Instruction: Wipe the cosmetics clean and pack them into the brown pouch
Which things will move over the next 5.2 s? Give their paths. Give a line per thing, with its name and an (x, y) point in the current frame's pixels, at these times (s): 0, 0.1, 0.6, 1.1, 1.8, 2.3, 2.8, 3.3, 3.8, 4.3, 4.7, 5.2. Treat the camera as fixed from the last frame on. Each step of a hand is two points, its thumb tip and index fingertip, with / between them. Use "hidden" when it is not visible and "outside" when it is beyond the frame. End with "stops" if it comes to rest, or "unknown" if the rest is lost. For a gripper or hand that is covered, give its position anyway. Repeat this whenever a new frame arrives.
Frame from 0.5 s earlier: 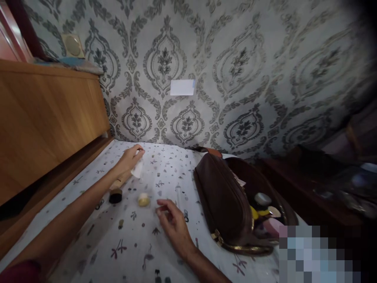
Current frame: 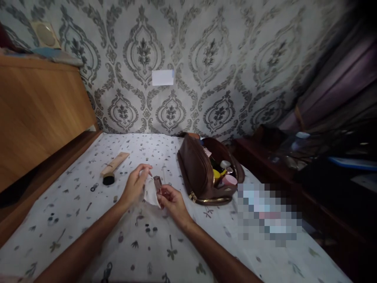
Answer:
white wipe: (150, 193) (150, 192) (144, 203) (155, 193) (156, 193) (152, 190) (149, 189) (155, 196) (164, 196) (155, 196) (149, 189) (166, 200)
lip gloss tube with metallic cap: (158, 186) (157, 186) (152, 192) (160, 183) (164, 182) (159, 187) (158, 187) (163, 185) (166, 183) (162, 185) (158, 190) (166, 183)
left hand: (148, 167)/(152, 170) (148, 168)/(151, 170) (150, 173)/(152, 182) (155, 184)/(152, 176) (156, 183)/(162, 179) (152, 182)/(158, 180) (151, 180)/(156, 178) (158, 188)/(163, 187) (163, 198)/(169, 197) (158, 188)/(163, 187) (152, 181)/(156, 180) (163, 199)/(170, 200)
right hand: (155, 195)/(158, 195) (156, 195)/(157, 193) (151, 201)/(153, 202) (155, 193)/(156, 186) (158, 189)/(160, 183) (159, 188)/(156, 194) (156, 191)/(154, 192) (163, 184)/(162, 192) (167, 181)/(162, 184) (162, 185)/(161, 196) (159, 187)/(155, 186) (166, 182)/(165, 185)

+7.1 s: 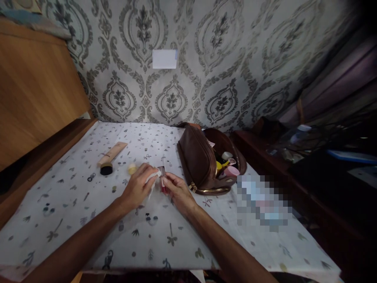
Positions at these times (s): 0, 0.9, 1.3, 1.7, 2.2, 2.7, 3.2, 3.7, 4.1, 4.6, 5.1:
white wipe: (152, 182) (155, 184) (153, 181) (155, 191) stops
lip gloss tube with metallic cap: (163, 179) (164, 176) (163, 178) (206, 174) (232, 164) (229, 167) hidden hidden hidden hidden hidden
left hand: (156, 175)/(161, 173) (159, 178)/(163, 177) (156, 175)/(160, 174) (164, 188)/(166, 188) stops
right hand: (162, 178)/(161, 180) (163, 177)/(163, 172) (163, 179)/(161, 180) (206, 176)/(202, 155) (228, 171)/(229, 159) (229, 169)/(226, 165) (221, 167)/(218, 167) (222, 169)/(219, 166) (212, 165)/(214, 161) (220, 171)/(216, 165) (216, 168)/(222, 166)

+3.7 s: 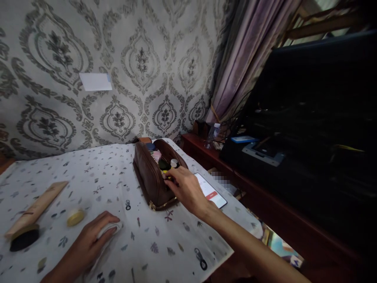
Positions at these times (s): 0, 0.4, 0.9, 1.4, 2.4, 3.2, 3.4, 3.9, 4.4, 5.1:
white wipe: (108, 231) (108, 231) (107, 232) (107, 232) (106, 229) (27, 229) (30, 240) (95, 239) (94, 232) (92, 235)
small jar with black lid: (25, 237) (25, 237) (25, 237) (25, 237) (25, 237) (34, 232) (46, 243) (111, 224) stops
left hand: (116, 228)/(120, 226) (116, 227)/(120, 225) (114, 228)/(119, 224) (115, 228)/(119, 226) (113, 225)/(118, 222) (36, 233)/(37, 218) (50, 231)/(49, 223) (97, 215)/(110, 209) (100, 221)/(106, 217) (99, 227)/(110, 223)
right hand: (167, 180)/(164, 178) (158, 178)/(159, 173) (165, 182)/(161, 177) (161, 181)/(164, 177) (151, 193)/(146, 187) (94, 249)/(86, 256) (95, 250)/(89, 246) (100, 243)/(103, 216) (104, 238)/(107, 222) (107, 239)/(109, 226)

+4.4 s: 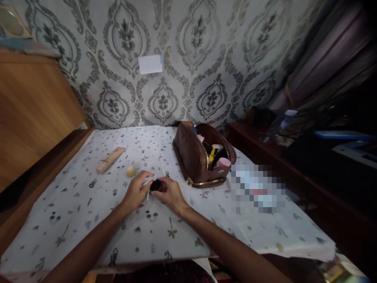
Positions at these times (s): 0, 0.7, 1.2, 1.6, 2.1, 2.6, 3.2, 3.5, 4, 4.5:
left hand: (152, 179)/(154, 177) (152, 182)/(158, 182) (151, 181)/(154, 181) (153, 184)/(158, 184) (152, 185)/(159, 186) (148, 178)/(152, 178) (152, 181)/(151, 181) (153, 183)/(151, 183) (149, 177)/(149, 176) (148, 176)/(148, 174)
right hand: (152, 192)/(154, 183) (154, 194)/(155, 186) (155, 187)/(160, 181) (157, 188)/(160, 180) (158, 193)/(153, 184) (149, 197)/(153, 175) (156, 186)/(156, 168) (161, 186)/(156, 171) (157, 193)/(154, 179) (157, 182)/(158, 175)

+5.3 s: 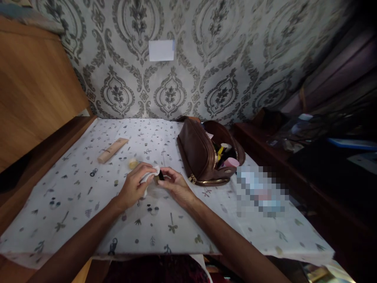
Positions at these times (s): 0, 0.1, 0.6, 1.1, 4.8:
small jar with black lid: (159, 175) (156, 178) (165, 168) (160, 176) (231, 153)
left hand: (152, 175)/(157, 173) (150, 172)/(154, 170) (155, 175)/(153, 172) (152, 171)/(150, 170) unknown
right hand: (158, 183)/(159, 172) (157, 185)/(158, 173) (163, 174)/(168, 167) (156, 184)/(159, 171) (233, 159)/(232, 152)

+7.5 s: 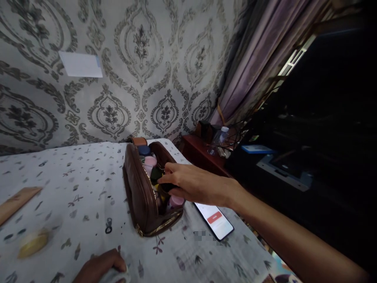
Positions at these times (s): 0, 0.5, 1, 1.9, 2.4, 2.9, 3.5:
white wipe: hidden hidden (111, 280) (23, 243) (54, 264) outside (67, 256)
small yellow jar: (34, 244) (34, 244) (34, 244) (62, 244) (77, 245) (79, 245) (87, 243)
right hand: (171, 192)/(162, 189) (165, 189)/(165, 189) (164, 191)/(160, 186) outside (61, 270)/(70, 224) (61, 265)/(70, 227) (69, 272)/(78, 259)

